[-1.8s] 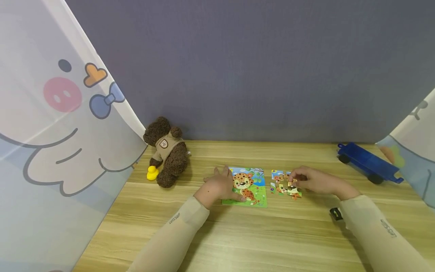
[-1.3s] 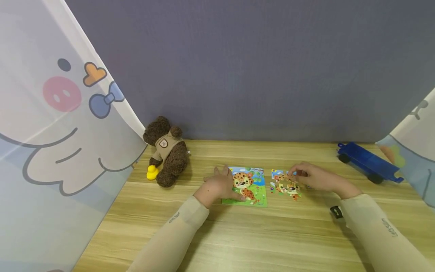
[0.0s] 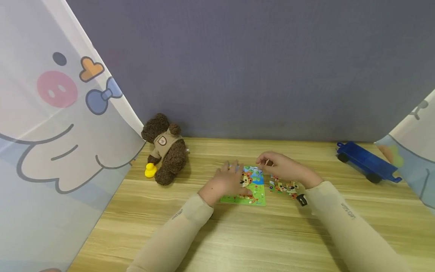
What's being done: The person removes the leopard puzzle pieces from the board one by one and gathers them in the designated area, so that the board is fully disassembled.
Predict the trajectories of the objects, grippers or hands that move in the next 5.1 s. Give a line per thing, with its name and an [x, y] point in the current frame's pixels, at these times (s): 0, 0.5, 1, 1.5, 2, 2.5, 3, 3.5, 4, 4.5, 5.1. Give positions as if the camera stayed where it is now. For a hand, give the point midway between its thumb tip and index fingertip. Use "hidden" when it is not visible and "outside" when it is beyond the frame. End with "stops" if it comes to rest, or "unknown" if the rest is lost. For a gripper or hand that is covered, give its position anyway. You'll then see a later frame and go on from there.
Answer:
right hand: [259, 168] [251, 180] [251, 184] [250, 185] [250, 186] [251, 186] [251, 185] [251, 183] [251, 183] [251, 180] [262, 171]

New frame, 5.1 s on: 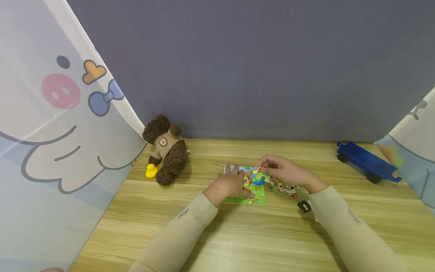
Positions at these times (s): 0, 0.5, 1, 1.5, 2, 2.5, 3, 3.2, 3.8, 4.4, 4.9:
blue and green puzzle edge piece: [260, 177] [291, 175] [309, 189] [311, 191] stops
right hand: [262, 171] [291, 168] [309, 185] [309, 190] [308, 190] [305, 175] [285, 171] [275, 170] [242, 173] [229, 190] [228, 196]

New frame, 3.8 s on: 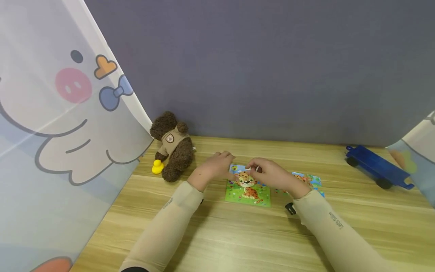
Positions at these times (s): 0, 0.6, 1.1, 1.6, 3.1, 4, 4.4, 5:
green grass puzzle corner piece: [233, 195] [233, 195] [233, 195] [233, 193] [234, 192] [234, 191] [235, 190] [245, 179]
left hand: [237, 171] [232, 183] [233, 185] unknown
right hand: [247, 173] [234, 189] [233, 195] [233, 197] [232, 196] [232, 193] [232, 190] [243, 174]

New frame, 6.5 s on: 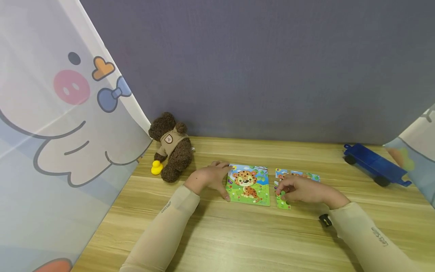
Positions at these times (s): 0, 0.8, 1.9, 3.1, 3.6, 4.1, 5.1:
right hand: [283, 202] [278, 189] [244, 187] [242, 197] [242, 196] [243, 197] [246, 187]

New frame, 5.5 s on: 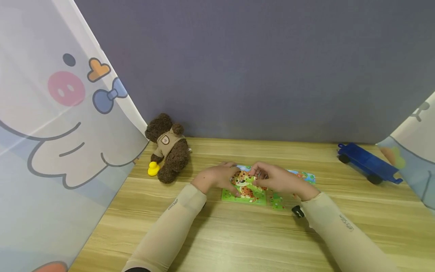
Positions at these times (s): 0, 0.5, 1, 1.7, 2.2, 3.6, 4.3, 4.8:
leopard body puzzle piece: [256, 185] [276, 192] [295, 204] stops
right hand: [253, 183] [274, 189] [295, 203] [291, 196] [279, 180] [256, 193] [254, 197] [255, 197]

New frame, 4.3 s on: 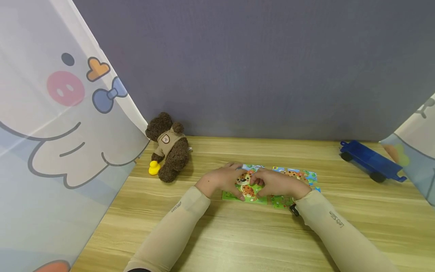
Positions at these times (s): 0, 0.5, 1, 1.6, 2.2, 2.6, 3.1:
green puzzle corner piece with leopard tail: [259, 195] [258, 195] [259, 193] [259, 192] [269, 185] [298, 190] [316, 209]
right hand: [255, 195] [255, 196] [255, 193] [256, 192] [268, 182] [297, 188] [318, 208]

